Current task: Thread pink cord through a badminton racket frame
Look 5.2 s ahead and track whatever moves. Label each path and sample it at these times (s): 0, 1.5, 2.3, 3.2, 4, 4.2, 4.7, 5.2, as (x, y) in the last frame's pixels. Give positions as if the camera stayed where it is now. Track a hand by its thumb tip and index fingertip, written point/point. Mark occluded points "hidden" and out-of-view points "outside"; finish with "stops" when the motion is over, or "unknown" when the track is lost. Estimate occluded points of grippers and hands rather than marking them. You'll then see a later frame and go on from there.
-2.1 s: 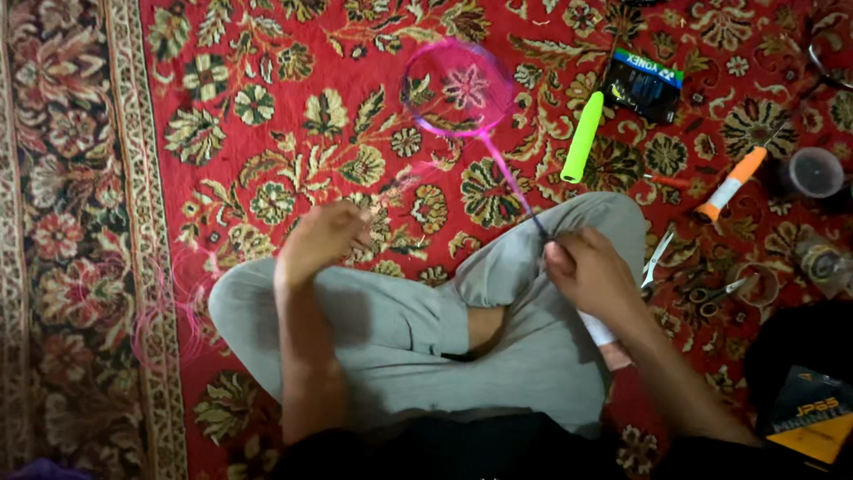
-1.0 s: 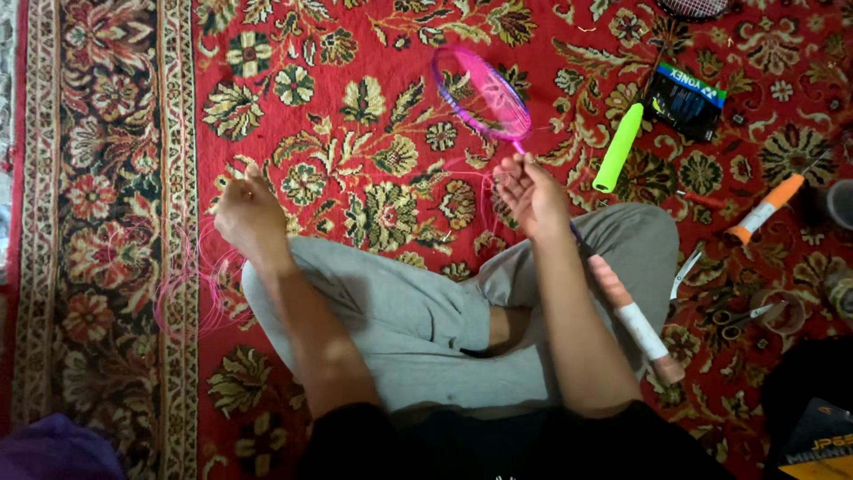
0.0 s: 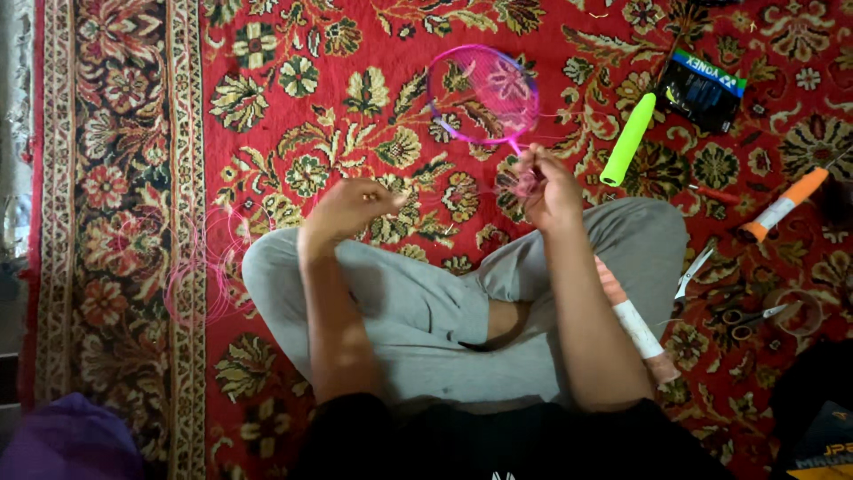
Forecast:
pink cord: (207, 273) (190, 270) (186, 270) (188, 275) (179, 282) (185, 279) (420, 206) (413, 207)
left hand: (404, 205)/(399, 205) (330, 192)/(337, 177) (293, 172)/(294, 166) (271, 167)/(282, 159) (373, 187)/(379, 175) (252, 162)/(256, 153) (261, 160)/(261, 151) (282, 154)/(282, 142)
right hand: (535, 153)/(532, 144) (465, 187)/(464, 181) (471, 176)/(474, 182) (433, 165)/(437, 160) (383, 186)/(376, 170) (467, 153)/(469, 154) (466, 162)/(462, 159) (459, 170)/(459, 155)

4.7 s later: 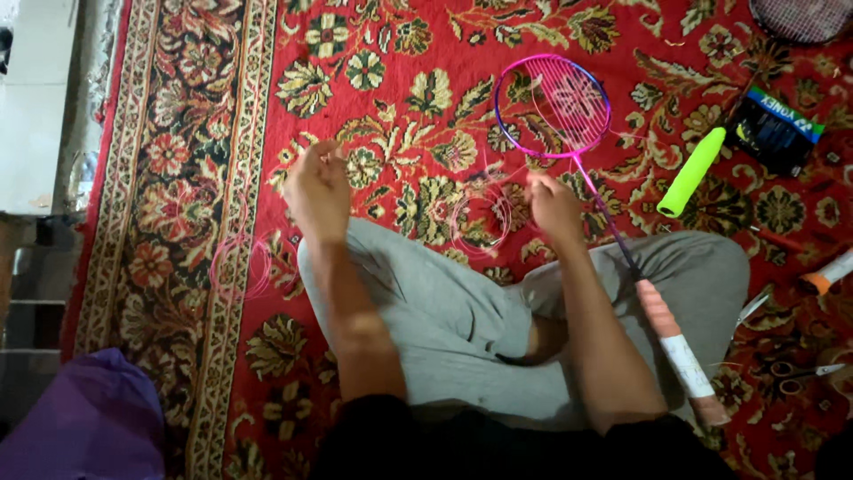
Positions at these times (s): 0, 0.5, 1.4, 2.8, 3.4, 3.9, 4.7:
pink cord: (482, 220) (478, 220) (479, 222) (474, 222) (465, 227) (464, 222) (490, 221)
left hand: (339, 157)/(340, 147) (364, 153)/(365, 142) (318, 159)/(319, 154) (372, 166)/(379, 157) (354, 164)/(357, 148) (339, 152)/(338, 141) (414, 168)/(413, 164)
right hand: (532, 182)/(526, 178) (527, 189)/(526, 174) (536, 178)/(536, 179) (530, 174)/(535, 177) (553, 169)/(556, 162) (550, 169)/(552, 168) (548, 186)/(540, 178)

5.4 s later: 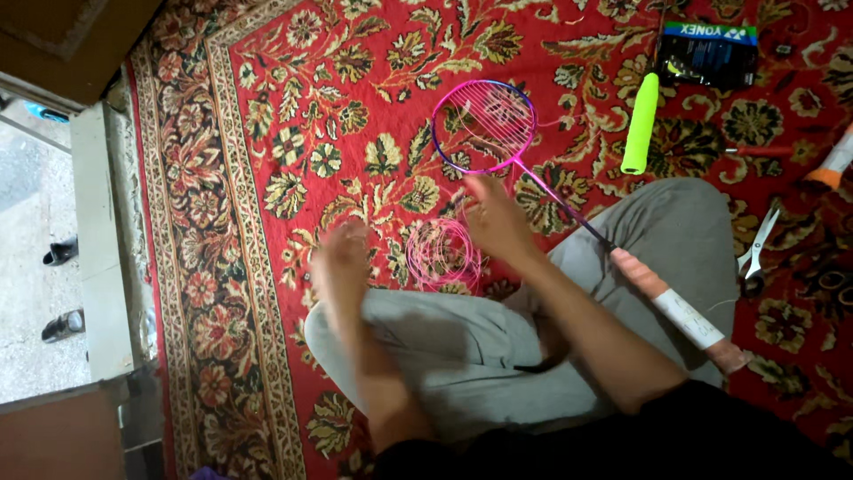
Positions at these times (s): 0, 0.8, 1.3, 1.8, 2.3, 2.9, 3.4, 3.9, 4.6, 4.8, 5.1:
pink and purple badminton racket: (490, 133) (490, 133) (490, 133) (485, 125) (469, 139) (494, 173) (489, 191) (493, 190) (488, 208) stops
pink cord: (444, 252) (440, 252) (440, 250) (423, 256) (432, 257) (423, 262) (422, 285) (419, 311) (419, 289) stops
left hand: (363, 239)/(361, 225) (336, 237)/(335, 232) (277, 250)/(291, 256) (467, 215)/(466, 202) (537, 256)/(534, 259) (491, 310)/(495, 291) (507, 328)/(489, 302) (520, 343)/(524, 322) (536, 332)/(530, 321) stops
right hand: (469, 213)/(464, 180) (481, 196)/(484, 203) (488, 195)/(482, 188) (519, 177)/(522, 174) (522, 194)/(526, 214) (541, 264)/(538, 258) (547, 295)/(538, 291) (556, 322)/(553, 324) (544, 333)/(545, 335) stops

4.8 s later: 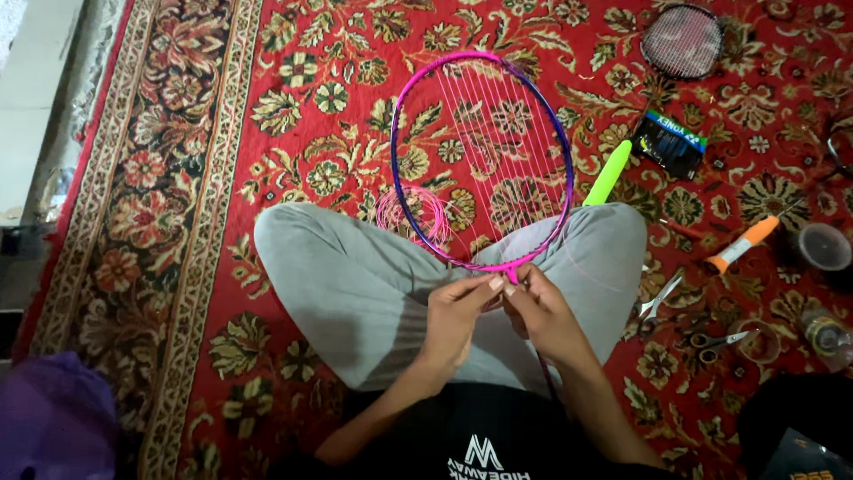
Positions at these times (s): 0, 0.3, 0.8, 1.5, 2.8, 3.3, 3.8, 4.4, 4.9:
pink and purple badminton racket: (488, 180) (487, 182) (484, 189) (494, 243) (508, 236) (505, 239) (504, 240) (500, 242) (524, 261)
pink cord: (412, 216) (411, 216) (410, 219) (413, 234) (417, 223) (415, 226) (417, 227) (416, 232) (384, 210)
left hand: (502, 283)/(497, 275) (503, 282)/(498, 275) (512, 279)/(507, 268) (437, 166)/(441, 170) (410, 135)/(411, 117) (420, 133)/(418, 127) (421, 135)/(420, 126) (421, 142)/(434, 150) (437, 213)/(444, 187)
right hand: (507, 283)/(507, 284) (506, 285)/(506, 283) (507, 293)/(504, 291) (517, 338)/(506, 317) (525, 332)/(520, 328) (523, 334)/(516, 329) (522, 336)/(515, 327) (522, 337)/(512, 328) (565, 340)/(555, 341)

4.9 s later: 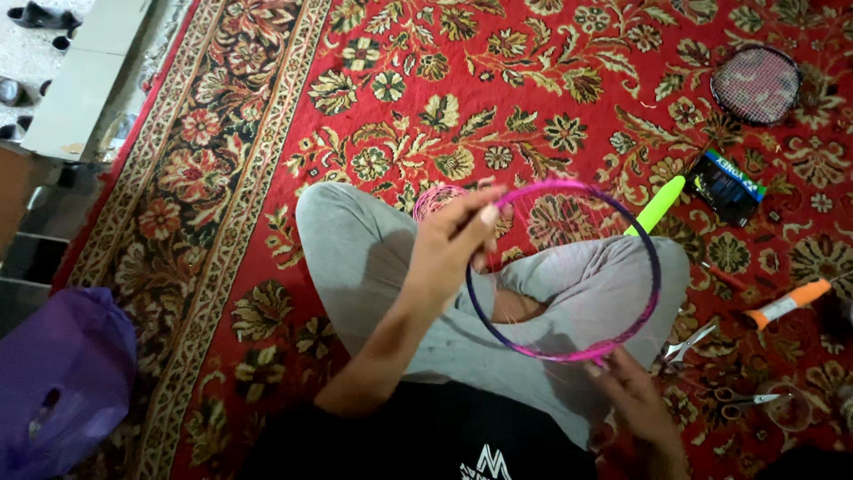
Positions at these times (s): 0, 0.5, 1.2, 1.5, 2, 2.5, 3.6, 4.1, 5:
pink and purple badminton racket: (566, 280) (578, 319) (571, 299) (571, 300) (567, 300) (560, 296) (558, 286) (556, 160) (524, 127)
pink cord: (440, 204) (439, 208) (452, 205) (455, 209) (458, 206) (456, 206) (442, 209) (446, 205) (452, 203)
left hand: (494, 216)/(504, 191) (500, 280)/(498, 256) (451, 220)/(456, 223) (450, 212)/(452, 221) (450, 213)/(453, 221) (458, 225)/(458, 220) (445, 242)/(468, 244) (490, 258)/(505, 246) (531, 224)/(532, 212)
right hand: (590, 367)/(579, 366) (605, 397)/(601, 387) (649, 418)/(648, 390) (650, 418)/(655, 387) (644, 420)/(654, 393) (631, 405)/(632, 400) (631, 368)/(618, 361) (634, 249)/(644, 227) (587, 268)/(589, 254)

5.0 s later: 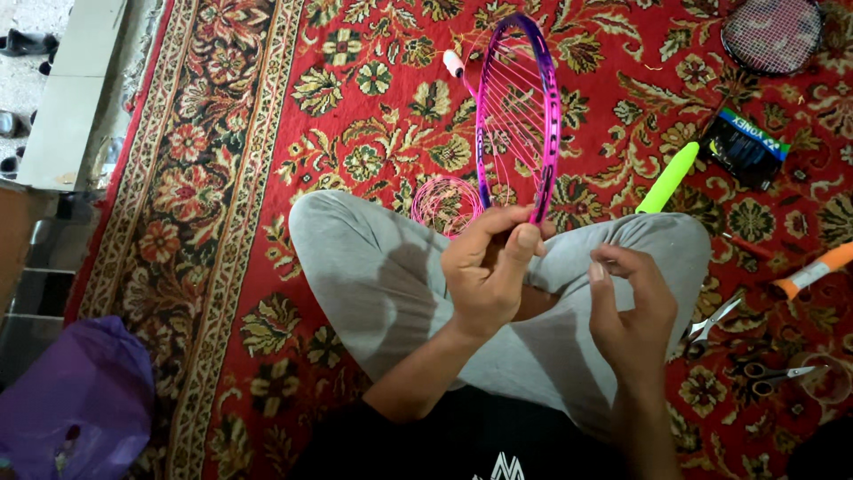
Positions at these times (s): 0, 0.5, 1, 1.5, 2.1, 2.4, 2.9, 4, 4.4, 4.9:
pink and purple badminton racket: (514, 120) (555, 145) (642, 175) (619, 175) (597, 202) (602, 170) (575, 214) (627, 210) (603, 176) (591, 159)
pink cord: (446, 207) (470, 207) (497, 215) (476, 209) (447, 215) stops
dark-handled awl: hidden hidden hidden hidden hidden hidden hidden hidden (694, 279) (649, 294)
left hand: (532, 227)/(532, 212) (571, 251)/(562, 240) (631, 271)/(627, 264) (602, 262)/(589, 236) (599, 300)/(593, 295) (610, 295)/(587, 306) (610, 303)/(594, 314) (612, 290)/(605, 281) (590, 256)/(593, 248) (609, 244)/(603, 230)
right hand: (599, 261)/(600, 247) (608, 278)/(607, 260) (688, 283)/(689, 265) (672, 294)/(670, 270) (630, 273)/(647, 253) (646, 291)/(660, 275) (650, 313)/(663, 305) (674, 275)/(669, 262) (689, 279)/(690, 267) (645, 311)/(652, 294)

